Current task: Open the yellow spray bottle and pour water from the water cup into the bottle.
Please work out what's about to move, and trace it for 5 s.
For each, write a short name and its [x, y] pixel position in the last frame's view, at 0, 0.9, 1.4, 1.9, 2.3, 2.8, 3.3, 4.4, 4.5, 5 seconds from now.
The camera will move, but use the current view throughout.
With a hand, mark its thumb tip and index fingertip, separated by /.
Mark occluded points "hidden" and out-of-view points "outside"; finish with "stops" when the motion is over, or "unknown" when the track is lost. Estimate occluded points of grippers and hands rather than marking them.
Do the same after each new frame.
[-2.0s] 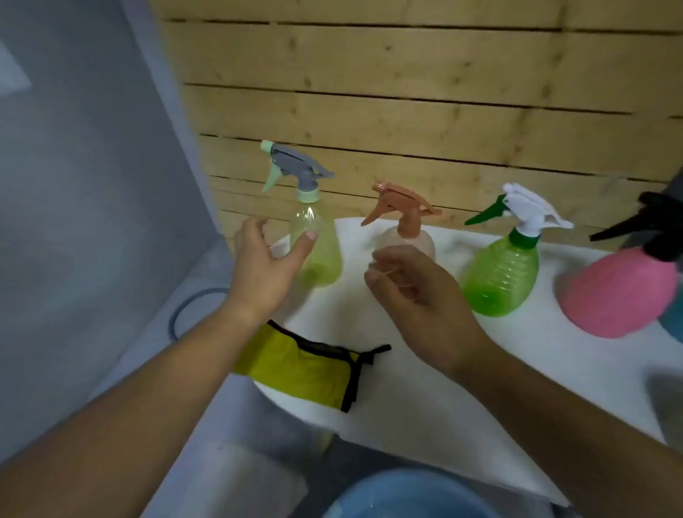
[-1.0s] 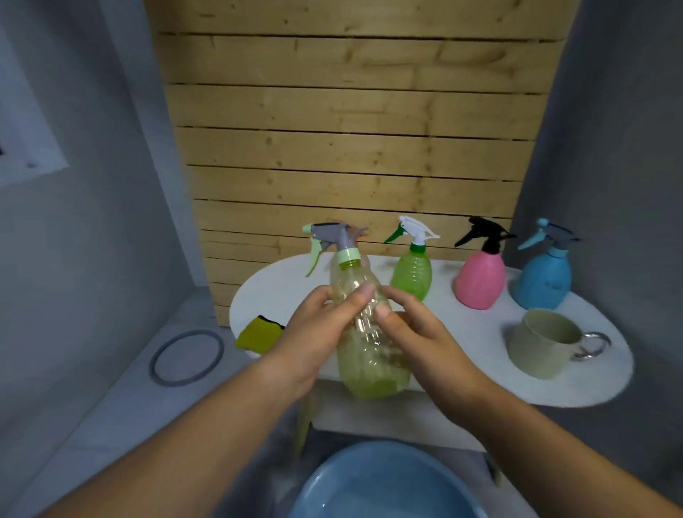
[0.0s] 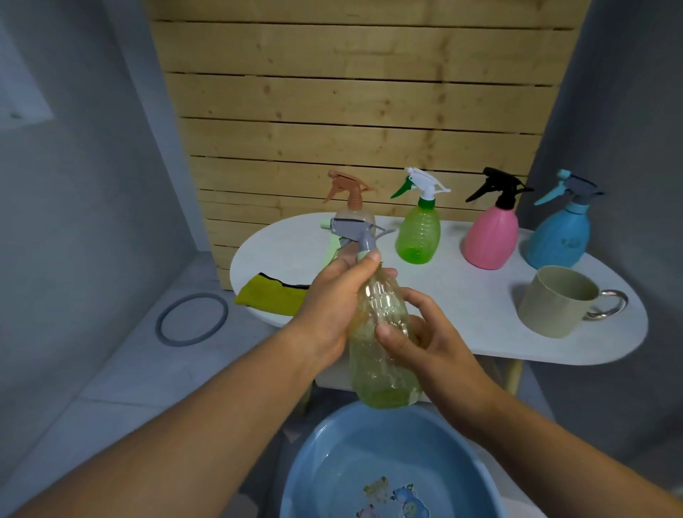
translucent yellow spray bottle: [381, 336] [404, 372] [402, 377] [386, 383] [329, 403] [310, 396] [327, 380] [416, 400] [411, 401] [377, 438]
grey and light green spray nozzle with tube: [354, 231] [431, 249] [414, 262] [414, 263] [448, 270] [445, 286] [436, 281] stops
beige mug with metal handle: [558, 301] [558, 301] [558, 301] [558, 301] [558, 301] [558, 301] [558, 301] [549, 302] [551, 305] [462, 379]
left hand: [376, 253]/[382, 262] [418, 343]/[403, 341] [418, 365]/[413, 340] [412, 374]/[405, 350] [365, 398]/[354, 373] [344, 383]/[330, 374] [363, 363]/[351, 354] [459, 397]/[438, 371] [450, 397]/[433, 371] [406, 451]/[389, 406]
right hand: [379, 329]/[383, 293] [431, 279]/[415, 281] [423, 286]/[405, 288] [417, 287]/[406, 283] [438, 280]/[428, 281] [431, 292]/[439, 306] [431, 281]/[444, 288] [594, 310]/[592, 334] [589, 311]/[581, 333] [514, 390]/[513, 408]

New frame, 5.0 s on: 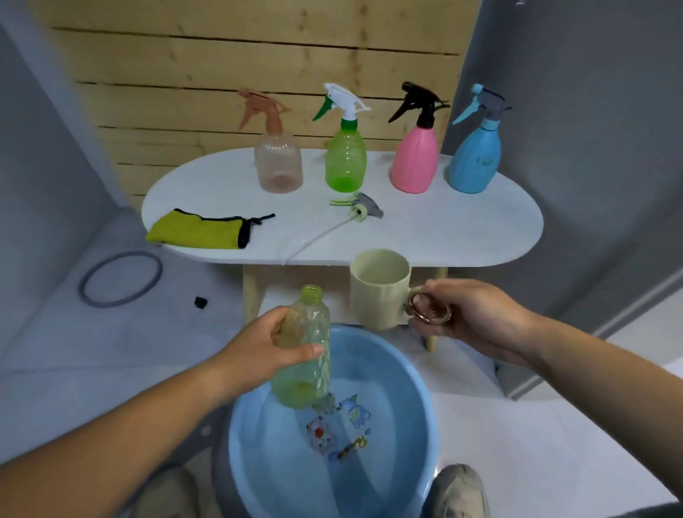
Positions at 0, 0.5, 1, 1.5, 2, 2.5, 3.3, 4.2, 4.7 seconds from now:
translucent yellow spray bottle: [303, 350] [289, 414] [288, 428] [291, 431] [290, 429] [292, 401] [304, 390] stops
beige mug with metal handle: [380, 288] [348, 385] [342, 391] [343, 398] [337, 397] [341, 356] [343, 331] [342, 326] [341, 326]
left hand: [325, 352]/[314, 320] [308, 423]/[294, 387] [305, 432]/[292, 406] [308, 432]/[295, 408] [307, 433]/[294, 407] [307, 415]/[288, 375] [320, 401]/[302, 360] stops
right hand: [422, 289]/[420, 303] [364, 380]/[373, 399] [353, 404]/[354, 407] [354, 407]/[358, 413] [352, 397]/[356, 410] [373, 361]/[371, 376] [383, 337]/[378, 353] [378, 333]/[375, 346] [375, 333]/[370, 343]

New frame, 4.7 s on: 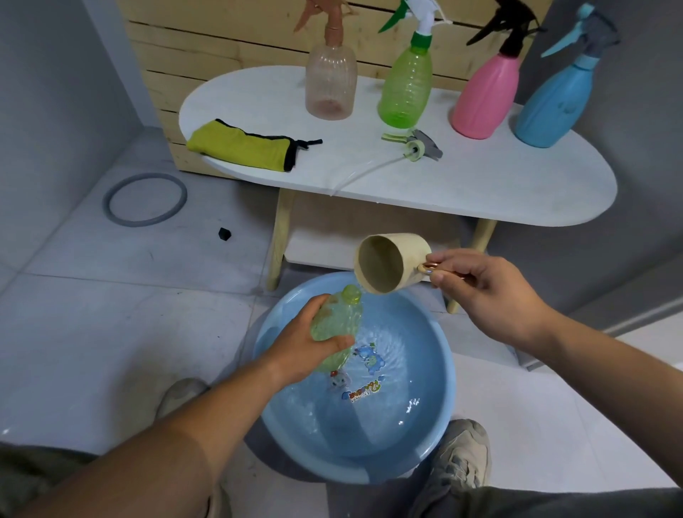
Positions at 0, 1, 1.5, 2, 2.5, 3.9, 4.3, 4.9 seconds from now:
translucent yellow spray bottle: [336, 327] [338, 327] [336, 327] [336, 329] [330, 328] [318, 332] [313, 330] [326, 318]
beige mug with metal handle: [392, 263] [389, 254] [386, 251] [380, 251] [381, 256] [368, 336] [356, 342] [392, 278]
left hand: [351, 337]/[336, 298] [354, 338]/[337, 301] [352, 340]/[337, 306] [352, 341]/[335, 308] [351, 341]/[333, 309] [331, 339]/[320, 320] [331, 334]/[318, 314] [344, 328]/[331, 303]
right hand: [430, 274]/[429, 281] [425, 274]/[417, 273] [426, 281]/[417, 282] [420, 288]/[418, 286] [411, 283]/[410, 288] [379, 353]/[383, 354] [379, 349]/[377, 352] [437, 285]/[430, 298]

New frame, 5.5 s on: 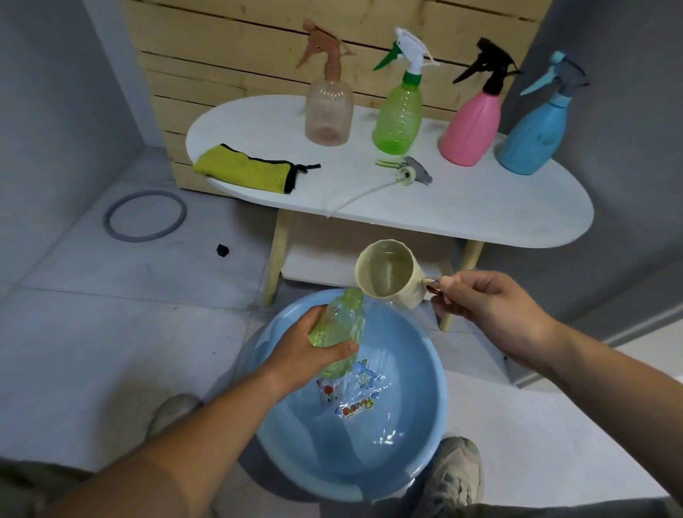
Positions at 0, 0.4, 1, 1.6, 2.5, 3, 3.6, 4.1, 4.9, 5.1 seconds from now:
translucent yellow spray bottle: [338, 332] [339, 335] [335, 334] [335, 336] [336, 338] [336, 339] [336, 340] [335, 340] [326, 347] [323, 347]
beige mug with metal handle: [391, 273] [392, 274] [389, 273] [391, 271] [389, 267] [387, 267] [382, 266] [376, 267] [381, 351] [371, 358]
left hand: [354, 345]/[340, 314] [356, 346]/[343, 314] [351, 346]/[338, 318] [351, 347]/[337, 318] [355, 349]/[340, 319] [352, 350]/[338, 320] [352, 351]/[339, 323] [352, 351]/[337, 320] [344, 355]/[331, 329] [342, 355]/[327, 330]
right hand: [437, 279]/[436, 304] [436, 279]/[435, 299] [430, 278]/[425, 291] [431, 278]/[430, 296] [424, 279]/[420, 282] [422, 284]/[418, 288] [418, 292]/[415, 299] [415, 305]/[415, 302] [394, 343]/[400, 356] [375, 354]/[393, 372]

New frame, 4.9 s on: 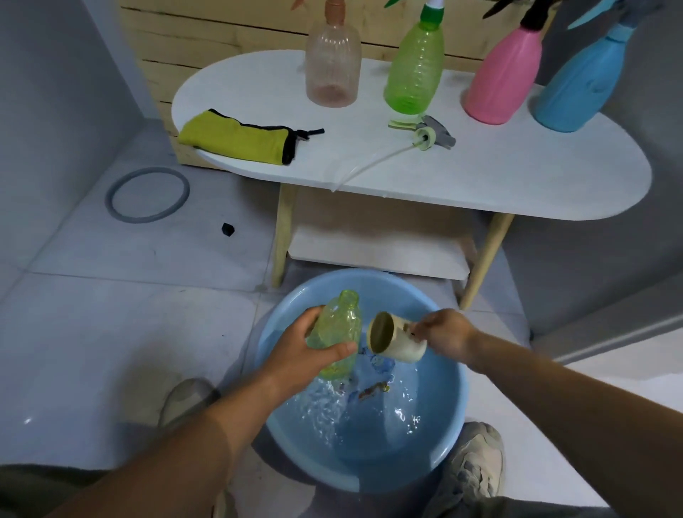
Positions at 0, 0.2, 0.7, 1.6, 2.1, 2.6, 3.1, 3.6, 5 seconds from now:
beige mug with metal handle: [396, 336] [385, 340] [382, 335] [381, 302] [407, 270] [396, 274] [389, 271] [393, 266] [387, 265]
right hand: [410, 328]/[416, 343] [389, 339]/[408, 358] [387, 351]/[394, 351] [417, 307]/[417, 321] [475, 275]/[458, 289] [459, 271]/[443, 273] [446, 269]/[443, 277] [448, 267]/[442, 272] [437, 272]/[433, 272]

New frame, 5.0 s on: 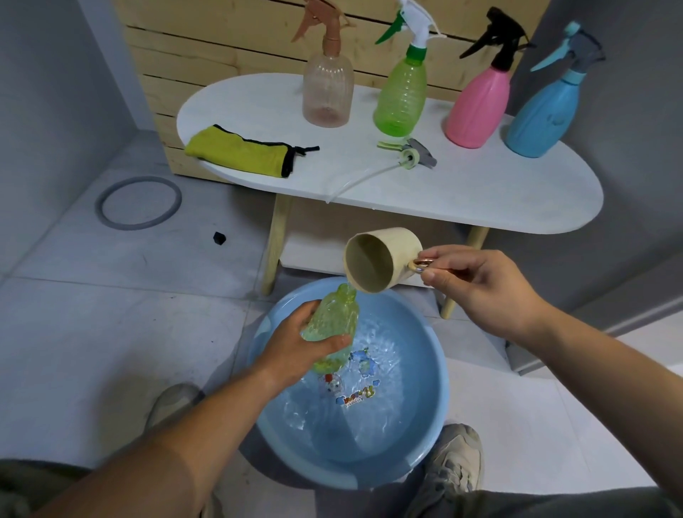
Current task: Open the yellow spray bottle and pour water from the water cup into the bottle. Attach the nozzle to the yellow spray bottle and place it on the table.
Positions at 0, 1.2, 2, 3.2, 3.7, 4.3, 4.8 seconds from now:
translucent yellow spray bottle: [332, 327] [331, 320] [365, 218] [351, 112] [372, 123] [377, 121] [384, 126]
grey and light green spray nozzle with tube: [416, 155] [416, 155] [425, 141] [474, 60] outside outside outside
beige mug with metal handle: [382, 258] [376, 355] [380, 347] hidden hidden hidden hidden
left hand: [351, 336]/[337, 309] [349, 330]/[330, 300] [383, 226]/[372, 194] [375, 109]/[358, 89] [391, 122]/[379, 99] [400, 118]/[384, 100] [407, 126]/[388, 108]
right hand: [421, 274]/[418, 274] [394, 347]/[393, 353] [426, 156]/[427, 171] [456, 70]/[468, 74] outside outside [400, 51]/outside

